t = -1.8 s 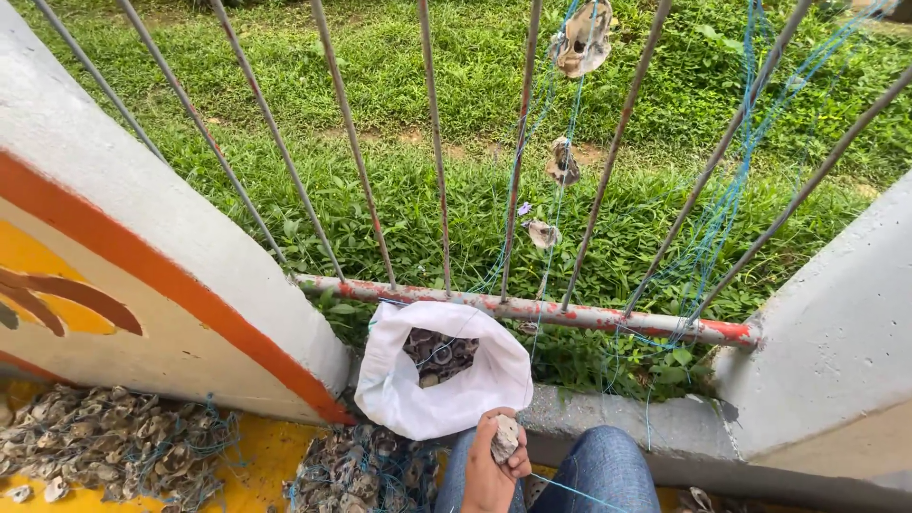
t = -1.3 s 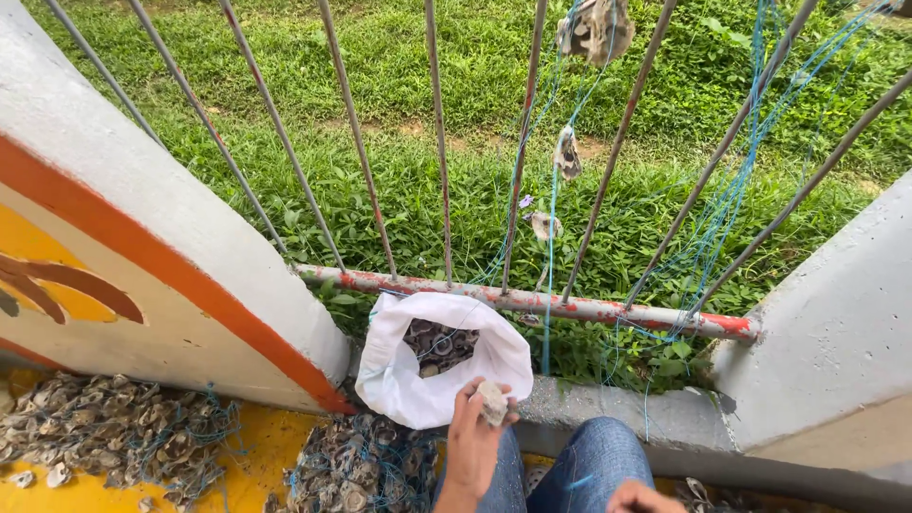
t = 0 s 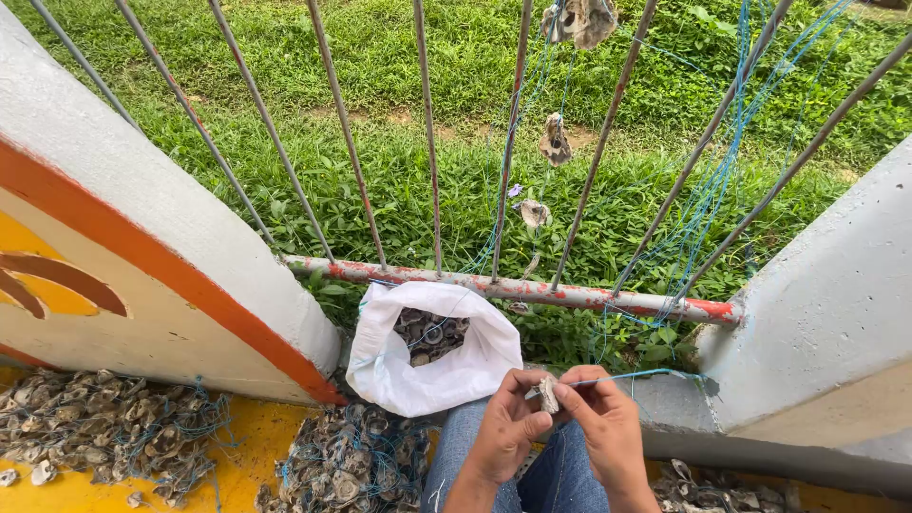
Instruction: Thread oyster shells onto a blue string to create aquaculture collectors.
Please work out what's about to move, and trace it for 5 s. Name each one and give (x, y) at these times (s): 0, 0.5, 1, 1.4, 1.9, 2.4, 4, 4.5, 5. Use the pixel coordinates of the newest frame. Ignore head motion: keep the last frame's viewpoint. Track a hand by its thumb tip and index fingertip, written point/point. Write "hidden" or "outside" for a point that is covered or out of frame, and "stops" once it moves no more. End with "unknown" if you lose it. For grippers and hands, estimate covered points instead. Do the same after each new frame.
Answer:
grey oyster shell: (546, 395) (540, 412) (546, 421) (537, 413) (537, 411) (539, 408) (552, 146) stops
blue string: (627, 375) (615, 379) (597, 359) (614, 369) (567, 347) (551, 335) hidden hidden hidden
left hand: (544, 414)/(541, 380) (540, 408)/(541, 390) (544, 412)/(554, 398) (538, 410)/(547, 397) (539, 404)/(544, 395) (551, 410)/(549, 397) (550, 150)/(547, 128) (548, 142)/(548, 122) (535, 147)/(549, 118)
right hand: (565, 391)/(566, 381) (562, 403)/(560, 399) (578, 390)/(567, 393) (581, 392)/(572, 390) (567, 404)/(572, 418) (557, 428)/(554, 407) unknown

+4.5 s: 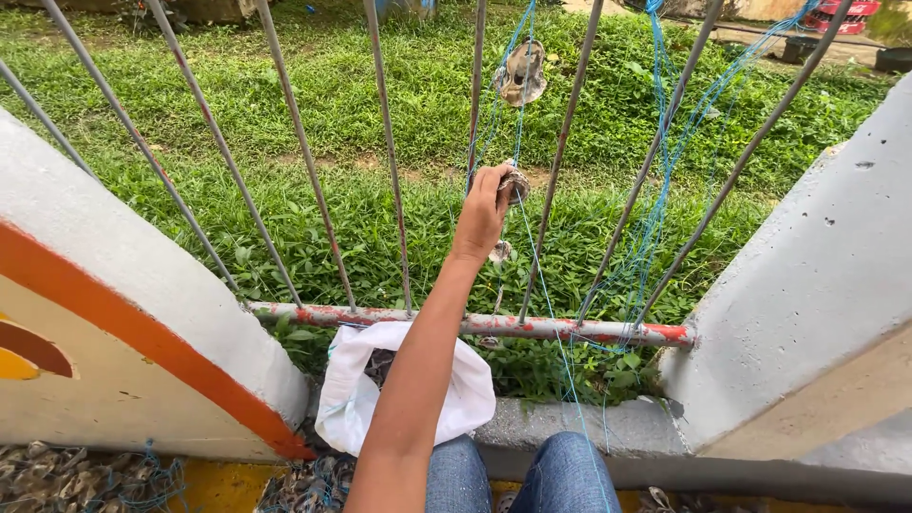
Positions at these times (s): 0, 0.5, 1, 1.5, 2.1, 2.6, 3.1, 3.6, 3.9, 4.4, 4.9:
blue string: hidden hidden (512, 145) (522, 243) (525, 152) (514, 158) (542, 236) (515, 287) (518, 295) stops
left hand: (509, 186)/(508, 168) (497, 190)/(508, 165) (493, 185)/(506, 161) (490, 185)/(504, 165) (502, 182)/(504, 162) (490, 188)/(499, 167) (491, 182)/(494, 166) (499, 183)/(503, 164) (512, 188)/(515, 167) (518, 171)/(522, 173) (517, 175)/(509, 170)

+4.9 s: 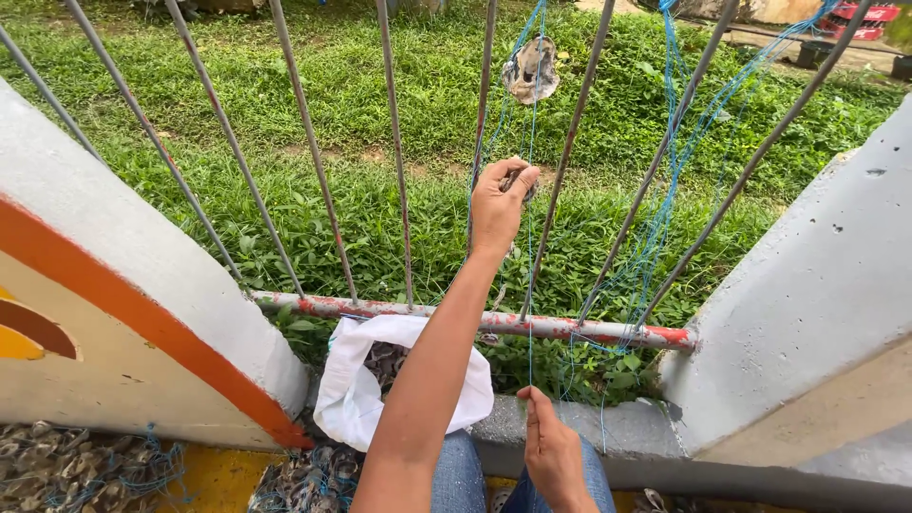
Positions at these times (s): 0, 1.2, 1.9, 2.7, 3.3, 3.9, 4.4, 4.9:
blue string: (530, 299) (511, 341) (532, 359) (537, 354) (540, 362) (540, 351) (539, 353) (526, 350)
left hand: (536, 171)/(527, 166) (497, 404)/(506, 420) (519, 512)/outside (318, 302)/(318, 297) (435, 362)/(432, 354) (413, 383)/(418, 384) (429, 378)/(419, 374) (409, 385)/(413, 382)
right hand: (529, 407)/(526, 393) (519, 480)/(509, 477) (521, 475)/(509, 475) (525, 474)/(517, 481) (526, 475)/(518, 481) (527, 465)/(517, 472) (529, 465)/(519, 471) (514, 462)/(505, 468)

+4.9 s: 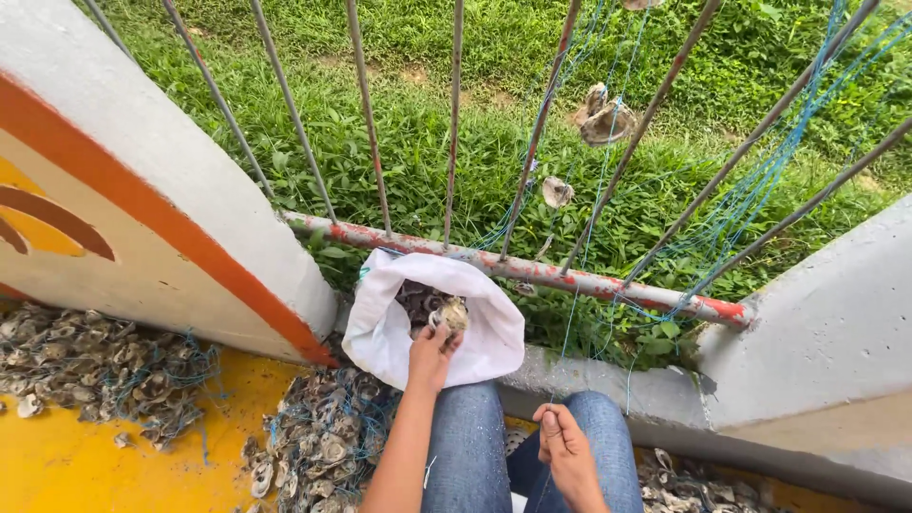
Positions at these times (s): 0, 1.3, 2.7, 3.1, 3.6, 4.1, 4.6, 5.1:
yellowish-brown oyster shell: (452, 316) (535, 365) (559, 386) (556, 382) (539, 381) (559, 405) (553, 410) (562, 392)
blue string: (573, 306) (636, 320) (648, 354) (645, 365) (626, 361) (613, 348) (577, 327) (569, 307)
left hand: (442, 325)/(446, 323) (528, 371)/(528, 348) (543, 381)/(556, 370) (547, 384)/(549, 370) (551, 387)/(543, 382) (547, 378)/(543, 376) (547, 389)/(548, 374) (558, 403)/(584, 395)
right hand: (547, 415)/(535, 419) (582, 366)/(575, 341) (605, 359)/(592, 352) (571, 372)/(566, 366) (553, 383)/(556, 359) (566, 389)/(587, 355) (571, 397)/(572, 386) (644, 433)/(635, 420)

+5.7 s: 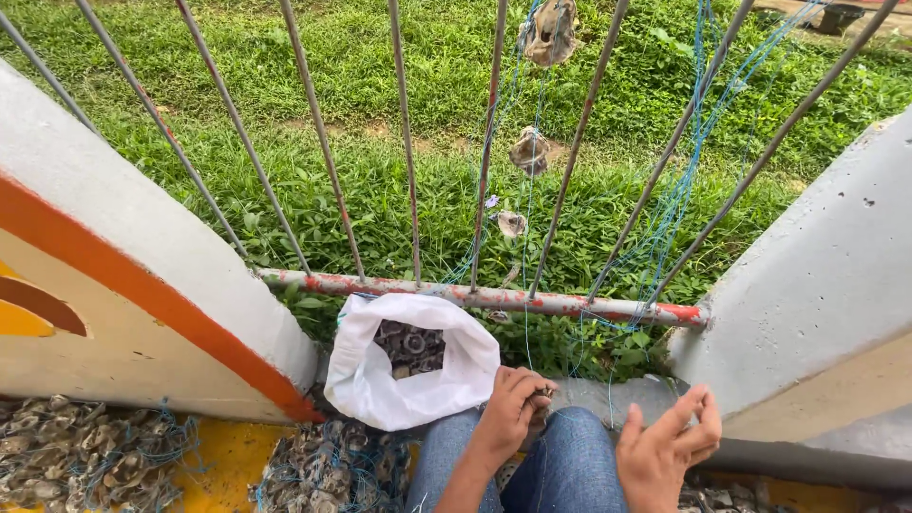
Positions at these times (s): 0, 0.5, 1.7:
yellowish-brown oyster shell: (543, 395) (529, 361) (518, 271)
blue string: (527, 328) (536, 323) (548, 325)
left hand: (539, 402)/(552, 389) (531, 360)/(537, 335) (521, 267)/(531, 250)
right hand: (636, 406)/(690, 388) (561, 432)/(566, 420) (585, 396)/(570, 388)

